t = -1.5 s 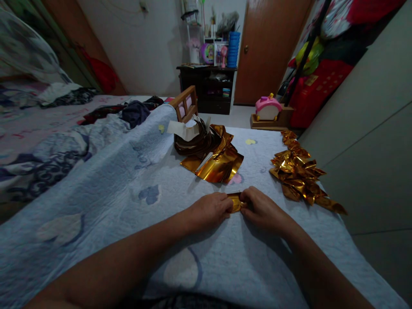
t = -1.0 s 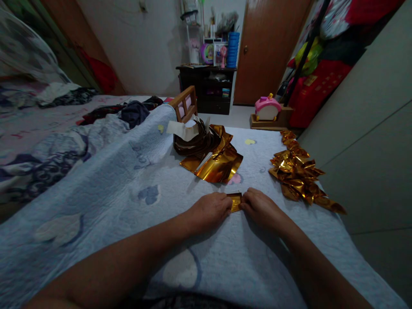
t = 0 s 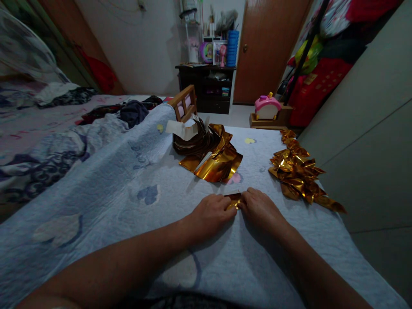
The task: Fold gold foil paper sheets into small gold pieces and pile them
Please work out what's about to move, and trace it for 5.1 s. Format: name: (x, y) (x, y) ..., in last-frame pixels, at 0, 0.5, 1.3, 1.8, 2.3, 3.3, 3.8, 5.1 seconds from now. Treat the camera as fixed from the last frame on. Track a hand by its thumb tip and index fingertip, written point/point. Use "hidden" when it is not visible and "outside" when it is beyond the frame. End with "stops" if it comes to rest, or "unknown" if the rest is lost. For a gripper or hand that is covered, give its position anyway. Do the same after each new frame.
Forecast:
left hand: (230, 213)/(231, 213) (231, 222)/(230, 219) (221, 227)/(226, 221) (218, 225)/(222, 221) (217, 224)/(221, 224) (226, 210)/(227, 209) (228, 205)/(226, 210) (228, 196)/(226, 208)
right hand: (242, 202)/(242, 205) (243, 201)/(244, 203) (234, 204)/(235, 206) (229, 207)/(237, 201) (242, 204)/(246, 195) (236, 206)/(233, 207) (230, 203)/(231, 210) (242, 196)/(238, 183)

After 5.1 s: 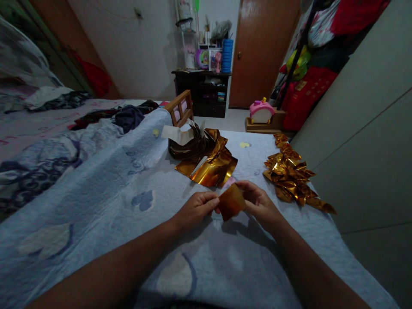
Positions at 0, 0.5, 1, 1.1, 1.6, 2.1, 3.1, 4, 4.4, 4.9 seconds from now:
small gold foil sheet with white backing: (231, 202) (231, 210) (220, 218) (220, 218) (222, 203) (222, 205) (222, 197) (225, 193) stops
left hand: (223, 200)/(221, 212) (225, 204)/(230, 202) (227, 205)/(223, 205) (227, 207)/(222, 208) (219, 192)/(209, 181) (217, 199)/(220, 200) (219, 200)/(222, 195) (223, 202)/(220, 202) (222, 201)/(218, 199) (222, 201)/(216, 200)
right hand: (236, 200)/(232, 187) (232, 203)/(234, 204) (226, 212)/(222, 197) (225, 211)/(223, 193) (232, 195)/(237, 184) (235, 199)/(232, 198) (228, 209)/(226, 208) (229, 200)/(238, 184) (231, 196)/(229, 196) (231, 197)/(230, 199)

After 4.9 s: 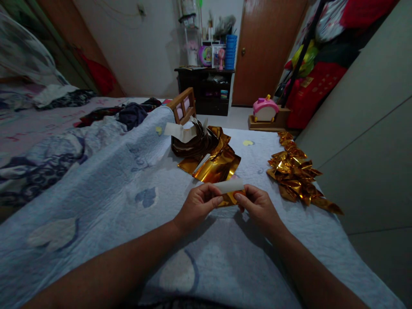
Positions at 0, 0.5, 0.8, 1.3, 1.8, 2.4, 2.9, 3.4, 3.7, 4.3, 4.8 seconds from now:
left hand: (225, 199)/(219, 198) (224, 199)/(218, 199) (225, 198)/(213, 185) (226, 196)/(227, 193) (221, 198)/(216, 206) (220, 194)/(219, 199) (221, 190)/(219, 196) (219, 191)/(214, 184) (219, 194)/(227, 196) (223, 197)/(227, 197) (223, 200)/(226, 194)
right hand: (234, 195)/(233, 197) (234, 195)/(233, 197) (235, 194)/(233, 196) (236, 192)/(236, 196) (231, 197)/(227, 196) (231, 196)/(227, 195) (232, 195)/(227, 193) (230, 195)/(226, 193) (232, 195)/(227, 195) (234, 195)/(233, 197) (237, 196)/(236, 188)

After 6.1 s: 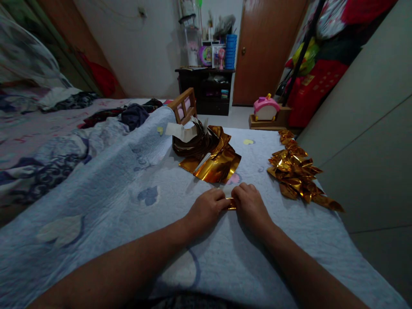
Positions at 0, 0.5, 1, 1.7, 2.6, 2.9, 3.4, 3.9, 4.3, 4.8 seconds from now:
small gold foil sheet with white backing: (230, 201) (227, 199) (225, 198) (229, 200) (229, 200) (229, 198) (231, 199) (231, 192) (232, 195) (231, 196)
left hand: (230, 207)/(231, 206) (224, 211)/(226, 212) (219, 216)/(223, 215) (215, 219)/(218, 219) (218, 213)/(218, 217) (219, 212)/(220, 215) (221, 206)/(221, 204) (225, 198)/(224, 196) (226, 201)/(228, 195) (223, 193)/(222, 189)
right hand: (236, 197)/(233, 199) (234, 198)/(231, 201) (225, 203)/(230, 201) (235, 206)/(240, 191) (245, 194)/(243, 189) (239, 199)/(237, 185) (240, 201)/(233, 187) (239, 198)/(238, 182) (238, 202)/(236, 184) (236, 204)/(233, 187)

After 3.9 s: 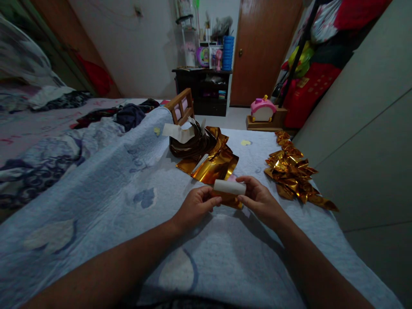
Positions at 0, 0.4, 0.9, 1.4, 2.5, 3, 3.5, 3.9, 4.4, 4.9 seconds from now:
small gold foil sheet with white backing: (229, 193) (230, 196) (229, 197) (229, 206) (230, 201) (231, 201) (229, 198) stops
left hand: (222, 200)/(222, 197) (224, 203)/(226, 196) (220, 194)/(220, 190) (225, 201)/(227, 195) (227, 210)/(234, 208) (225, 210)/(232, 207) (230, 207)/(232, 208) (229, 207)/(230, 209) (228, 206)/(226, 208) (227, 204)/(225, 206)
right hand: (236, 199)/(236, 183) (235, 203)/(234, 186) (233, 205)/(230, 188) (230, 207)/(227, 194) (233, 214)/(230, 208) (233, 217)/(229, 210) (235, 213)/(230, 210) (238, 211)/(233, 213) (237, 206)/(235, 212) (238, 204)/(238, 210)

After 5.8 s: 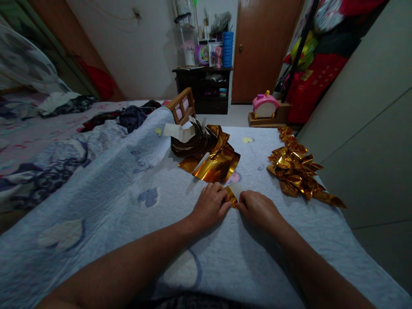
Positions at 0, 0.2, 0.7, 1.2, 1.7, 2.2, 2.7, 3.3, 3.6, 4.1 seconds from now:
left hand: (230, 203)/(227, 204) (230, 204)/(227, 204) (230, 203)/(228, 202) (230, 204)/(229, 203) (228, 204)/(229, 204) (227, 203)/(228, 196) (228, 205)/(231, 183) (228, 199)/(227, 183) (230, 200)/(229, 191) (229, 201)/(226, 178)
right hand: (240, 201)/(241, 206) (239, 201)/(239, 203) (234, 201)/(233, 203) (233, 201)/(235, 193) (240, 205)/(233, 182) (241, 204)/(237, 177) (235, 205)/(230, 178) (235, 205)/(229, 177) (236, 200)/(237, 171) (235, 193)/(235, 186)

